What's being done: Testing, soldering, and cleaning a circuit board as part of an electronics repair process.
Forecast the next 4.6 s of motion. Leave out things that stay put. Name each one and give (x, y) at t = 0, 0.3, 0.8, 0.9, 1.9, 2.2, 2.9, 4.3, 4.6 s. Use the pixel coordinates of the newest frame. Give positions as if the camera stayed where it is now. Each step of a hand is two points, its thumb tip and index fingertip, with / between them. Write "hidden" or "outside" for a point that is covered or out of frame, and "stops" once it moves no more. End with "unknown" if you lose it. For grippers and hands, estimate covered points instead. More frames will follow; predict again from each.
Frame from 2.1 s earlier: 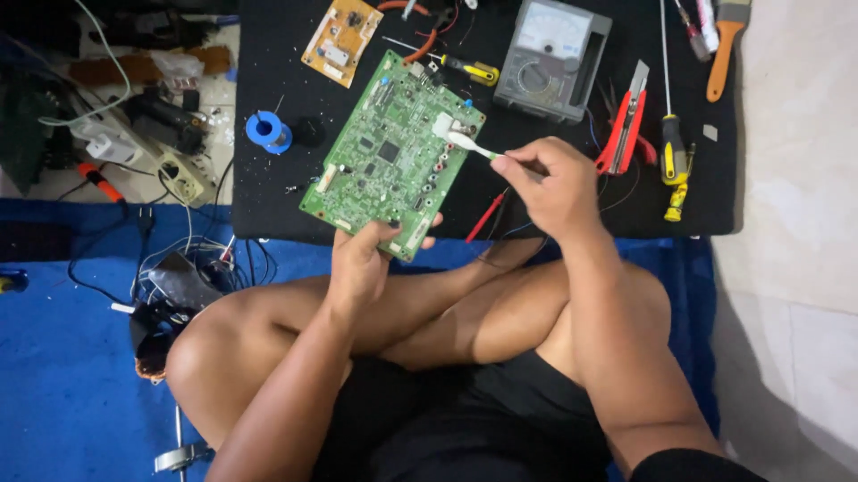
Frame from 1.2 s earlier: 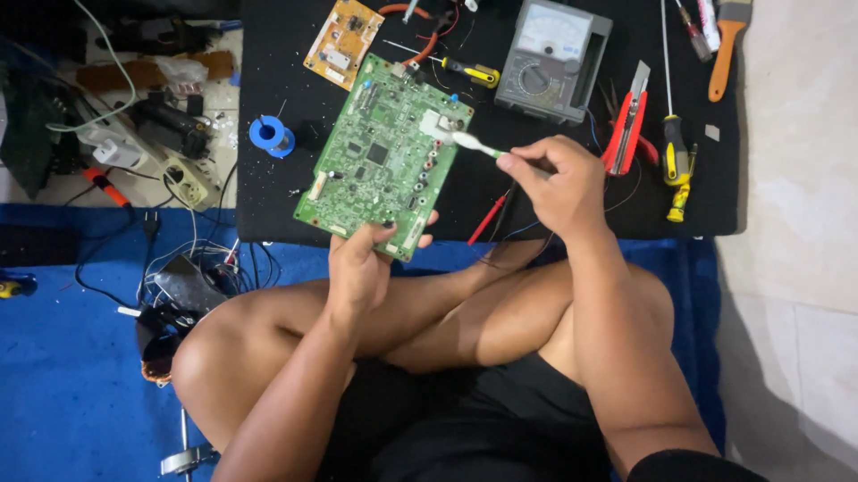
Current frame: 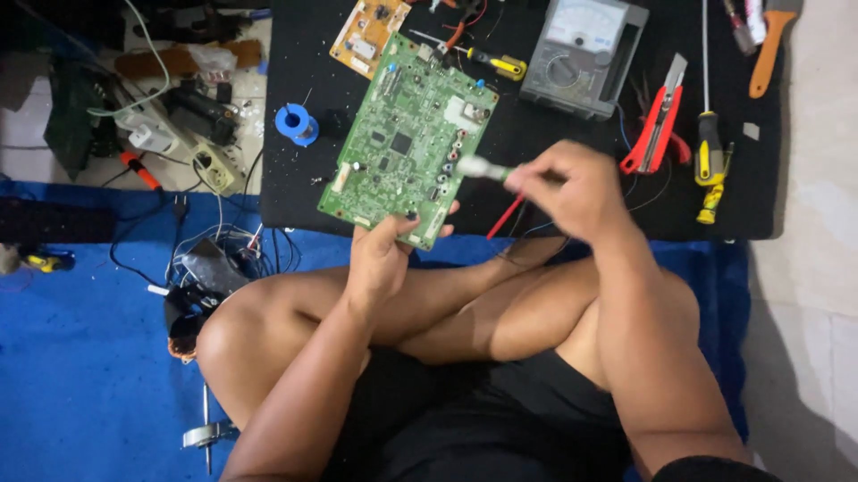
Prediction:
green circuit board: (408, 143) (402, 136) (408, 135) (404, 133) (404, 137) (414, 137) (432, 142) (445, 147) (445, 151)
white and green toothbrush: (507, 174) (505, 168) (477, 210) (487, 192) (473, 204) (472, 213) (478, 201) (485, 176) (487, 176)
left hand: (415, 211)/(419, 181) (416, 208)/(414, 175) (414, 213)/(405, 186) (420, 203)/(412, 176) (413, 216)/(399, 183) (445, 219)/(432, 204) (448, 232)/(440, 224) (464, 240)/(459, 220) (463, 239)/(456, 222)
right hand: (512, 179)/(523, 181) (512, 176)/(522, 174) (482, 214)/(490, 211) (491, 201)/(501, 197) (481, 211)/(491, 204) (481, 207)/(491, 204) (482, 206)/(494, 201) (487, 185)/(504, 193) (488, 188)/(504, 195)

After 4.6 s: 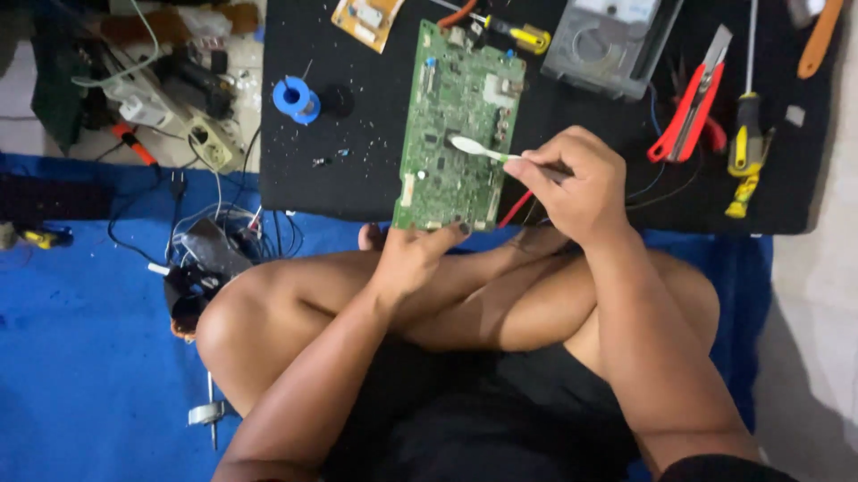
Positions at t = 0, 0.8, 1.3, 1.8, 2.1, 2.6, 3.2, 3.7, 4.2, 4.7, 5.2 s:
green circuit board: (459, 130) (480, 143) (481, 141) (485, 151) (483, 156) (482, 160) (479, 161) (481, 166) (485, 165) (495, 178) (441, 137)
white and green toothbrush: (504, 158) (502, 183) (569, 119) (502, 175) (510, 165) (537, 133) (511, 161) (534, 141) (634, 105) (624, 90) (581, 114)
left hand: (476, 227)/(469, 209) (474, 240)/(465, 242) (463, 232)/(457, 224) (458, 236)/(460, 228) (463, 238)/(467, 230) (464, 242)/(466, 233) (458, 240)/(466, 238) (465, 243)/(469, 238) (525, 245)/(497, 215) (374, 179)/(424, 176) (436, 196)/(408, 152)
right hand: (504, 171)/(521, 180) (517, 177)/(538, 186) (563, 132)/(584, 149) (516, 169)/(535, 177) (519, 165)/(540, 172) (539, 146)/(555, 160) (520, 166)/(538, 172) (541, 147)/(557, 159) (591, 112)/(607, 109) (575, 129)/(580, 115) (544, 142)/(551, 140)

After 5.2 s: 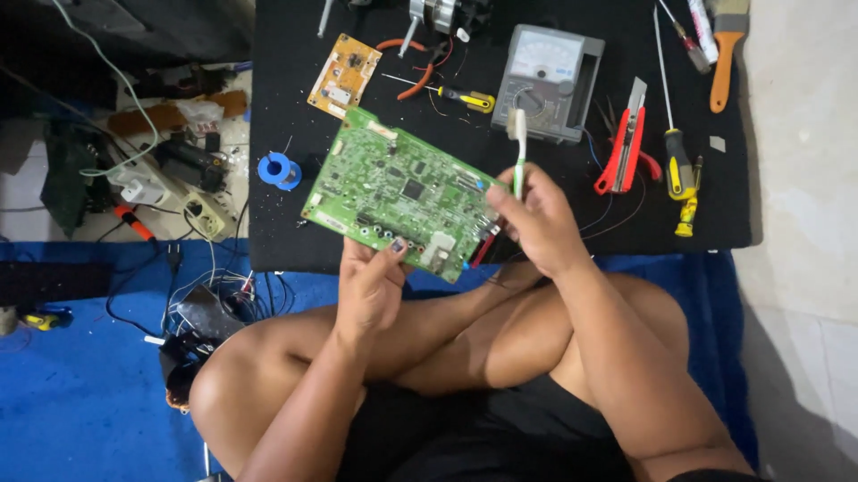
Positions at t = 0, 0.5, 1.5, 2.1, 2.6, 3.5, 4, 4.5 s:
green circuit board: (404, 194) (392, 209) (388, 206) (396, 208) (400, 207) (377, 202) stops
white and green toothbrush: (519, 163) (485, 194) (491, 192) (474, 207) (474, 213) (488, 200) (486, 212) (476, 223)
left hand: (405, 245)/(378, 210) (375, 239)/(365, 217) (379, 238)/(367, 228) (393, 242)/(382, 229) (394, 240)/(383, 229) (372, 233)/(362, 221) (367, 231)/(357, 220) (369, 232)/(355, 218)
right hand: (491, 189)/(499, 187) (491, 201)/(490, 193) (497, 196)/(501, 194) (483, 211)/(487, 208) (483, 213)/(486, 209) (492, 209)/(497, 205) (490, 213)/(494, 209) (484, 225)/(486, 219)

